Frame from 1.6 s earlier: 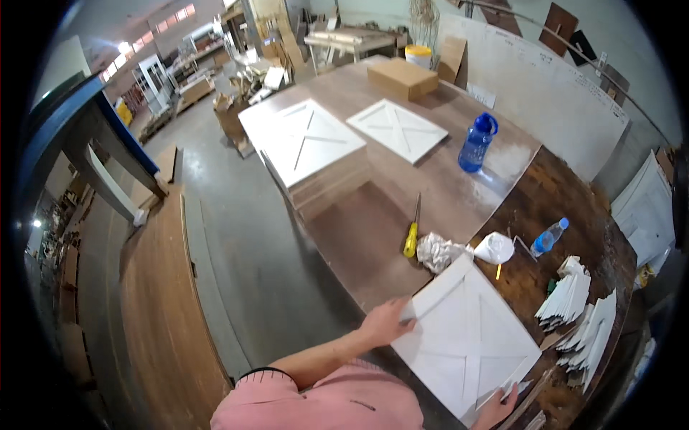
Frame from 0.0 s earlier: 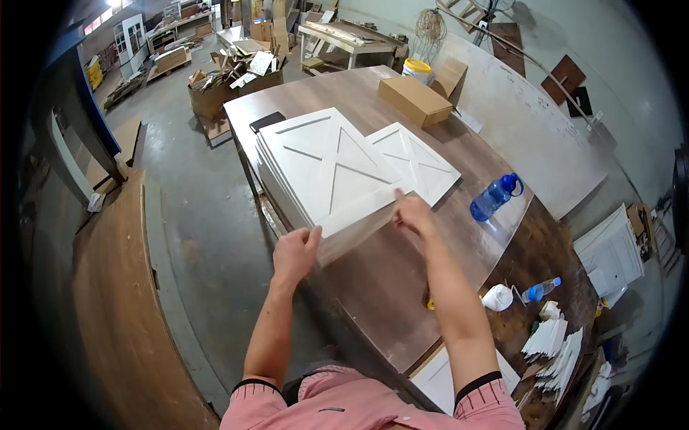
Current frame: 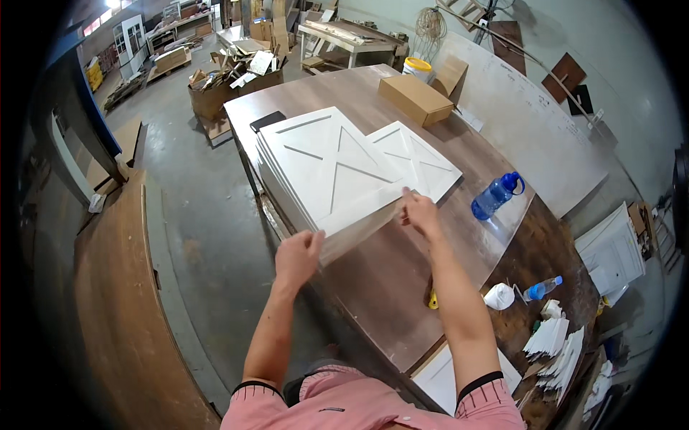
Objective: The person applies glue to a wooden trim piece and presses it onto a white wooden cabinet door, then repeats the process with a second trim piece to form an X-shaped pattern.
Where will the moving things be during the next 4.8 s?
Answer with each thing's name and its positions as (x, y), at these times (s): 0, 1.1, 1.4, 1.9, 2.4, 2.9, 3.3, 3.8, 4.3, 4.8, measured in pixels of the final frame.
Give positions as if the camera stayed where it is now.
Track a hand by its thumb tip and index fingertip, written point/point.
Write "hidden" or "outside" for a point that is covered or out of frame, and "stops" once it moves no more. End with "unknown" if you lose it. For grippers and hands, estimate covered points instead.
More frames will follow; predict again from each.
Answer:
white cabinet door with X trim: (331, 167) (362, 185) stops
white recessed-panel cabinet door: (444, 378) (479, 380) (478, 378) (477, 378) (457, 376) (466, 376) (482, 377) (484, 378) (462, 377) (464, 376)
crumpled white rag: (452, 298) (452, 298) (452, 298) (452, 298) (458, 281) (460, 302) stops
left hand: (324, 236)/(320, 243) (422, 360)/(429, 345) (420, 365)/(423, 345) (451, 365)/(462, 347) (451, 315)/(454, 292) (443, 346)/(452, 322) (458, 338)/(456, 317) (431, 333)/(430, 338) (402, 381)/(419, 362) (400, 377)/(418, 360)
right hand: (398, 196)/(399, 209) (473, 428)/(482, 427) (469, 427)/(477, 424) (478, 409)/(491, 404) (477, 407)/(491, 402) (482, 408)/(494, 407) (502, 413)/(508, 410) (517, 424)/(505, 409) outside/(479, 420) (464, 429)/(482, 418)

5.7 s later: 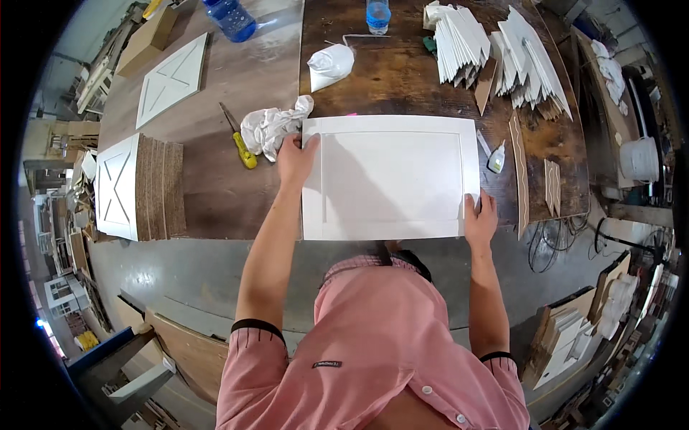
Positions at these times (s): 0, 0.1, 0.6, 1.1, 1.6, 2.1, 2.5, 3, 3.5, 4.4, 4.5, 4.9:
long pointed wooden trim strip: (519, 174) (519, 174) (519, 174) (514, 185) (407, 135) (356, 147) (345, 149) (331, 152) (340, 163) (340, 159) (334, 153) (321, 146)
left hand: (315, 140)/(304, 138) (313, 136)/(303, 139) (298, 168)/(294, 161) (294, 174)/(294, 162) (403, 179)/(402, 147) (362, 186)/(368, 154) (348, 186)/(357, 156) (331, 181)/(344, 153) (329, 187)/(352, 169) (334, 185)/(353, 162) (330, 182)/(348, 159) (318, 169)/(335, 149)
right hand: (467, 199)/(479, 188) (467, 199)/(479, 190) (497, 206)/(507, 200) (505, 214)/(516, 205) (410, 227)/(426, 199) (381, 245)/(390, 218) (361, 254)/(366, 227) (365, 266)/(373, 246) (364, 195)/(370, 164) (344, 208)/(350, 178) (342, 216)/(347, 186) (341, 246)/(343, 215)

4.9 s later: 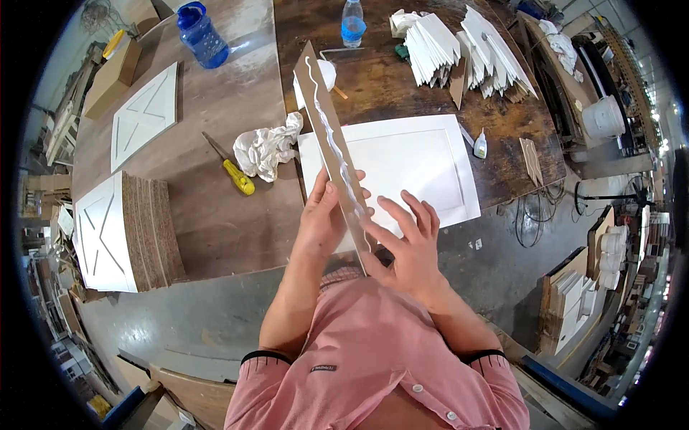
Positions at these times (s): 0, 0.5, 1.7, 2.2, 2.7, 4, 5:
long pointed wooden trim strip: (336, 156) (322, 158) (333, 167) (371, 180) (361, 174) (356, 171) (318, 174)
left hand: (331, 181)/(338, 160) (317, 173)/(319, 151) (331, 191)/(332, 168) (357, 227)/(371, 201) (356, 217)/(367, 193) (351, 213)/(363, 185) (306, 192)/(314, 176)
right hand: (366, 252)/(365, 221) (374, 271)/(370, 246) (375, 260)/(373, 232) (374, 132)/(383, 82) (361, 164)/(364, 122) (363, 179)/(366, 136) (515, 209)/(505, 208)

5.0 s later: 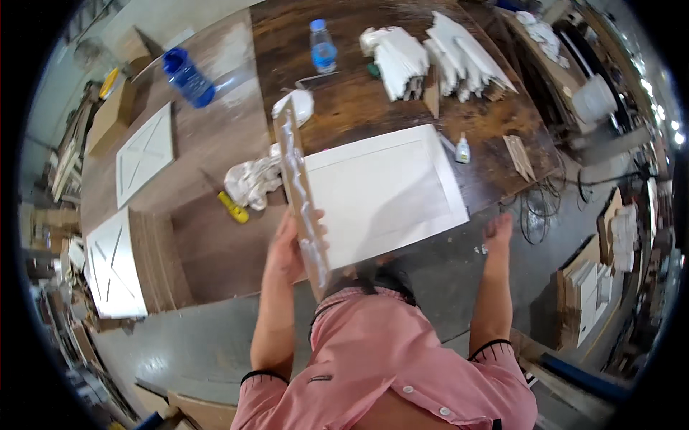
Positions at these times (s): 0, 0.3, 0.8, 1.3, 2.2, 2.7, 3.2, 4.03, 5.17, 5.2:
long pointed wooden trim strip: (301, 199) (315, 173) (364, 151) (330, 176) (244, 210) (254, 231) (262, 228) (270, 206) (291, 199) (292, 198)
small white glue bottle: (463, 149) (463, 149) (463, 149) (453, 147) (369, 177) (344, 169) (344, 169) (468, 213) stops
left hand: (291, 217)/(299, 201) (307, 206)/(310, 190) (353, 175)/(357, 169) (334, 203)/(326, 191) (261, 244)/(254, 224) (266, 266)/(259, 246) (273, 264)/(264, 243) (277, 247)/(270, 225) (287, 242)/(283, 218) (287, 242)/(283, 218)
right hand: (508, 208)/(500, 209) (498, 200)/(487, 199) (480, 165)/(481, 161) (449, 149)/(454, 148) (364, 180)/(362, 176) (338, 173)/(341, 170) (337, 172)/(343, 166) (468, 212)/(464, 209) (462, 216)/(464, 211) (462, 214)/(464, 210)

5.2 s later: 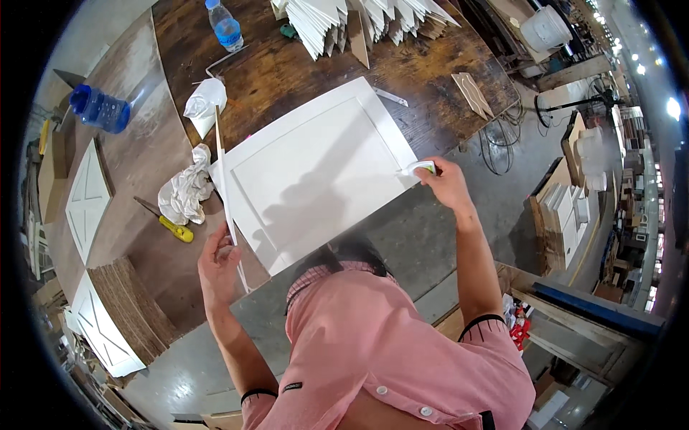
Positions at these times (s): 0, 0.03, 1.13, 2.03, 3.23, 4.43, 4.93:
long pointed wooden trim strip: (227, 201) (228, 201) (318, 184) (313, 169) (319, 170) stops
small white glue bottle: (422, 168) (424, 166) (428, 125) stops
left hand: (237, 249)/(226, 224) (237, 249)/(226, 224) (311, 190)/(324, 167) (301, 182)/(298, 161) (301, 181)/(295, 159) stops
right hand: (419, 171)/(421, 165) (419, 169)/(420, 164) (373, 192)/(372, 168) (359, 184)/(361, 163) (400, 171)/(407, 159) (394, 173)/(406, 150) (390, 175)/(406, 147)

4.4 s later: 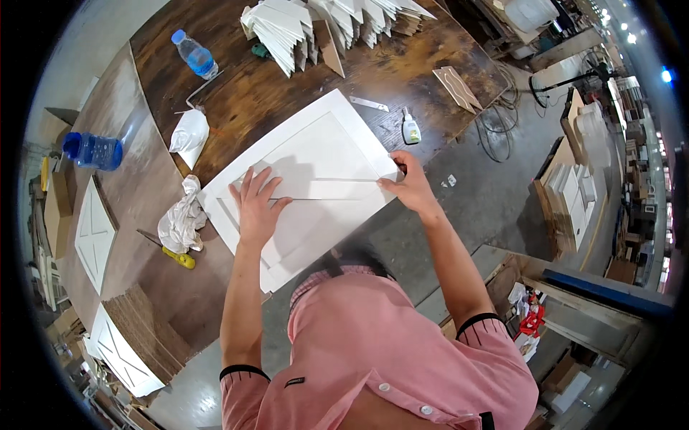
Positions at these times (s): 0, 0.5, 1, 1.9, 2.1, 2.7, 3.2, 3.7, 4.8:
left hand: (288, 201)/(278, 182) (285, 203)/(276, 183) (287, 199)/(279, 181) (253, 211)/(235, 194) (250, 211)/(235, 194) (247, 207)/(234, 191) (319, 155)/(303, 132) (245, 156)/(229, 136) (310, 158)/(292, 131)
right hand: (381, 180)/(391, 155) (376, 183)/(391, 152) (380, 182)/(393, 146) (381, 184)/(397, 141) (382, 185)/(397, 143) (381, 177)/(397, 141) (329, 157)/(339, 131) (323, 161)/(331, 134) (347, 161)/(355, 135)

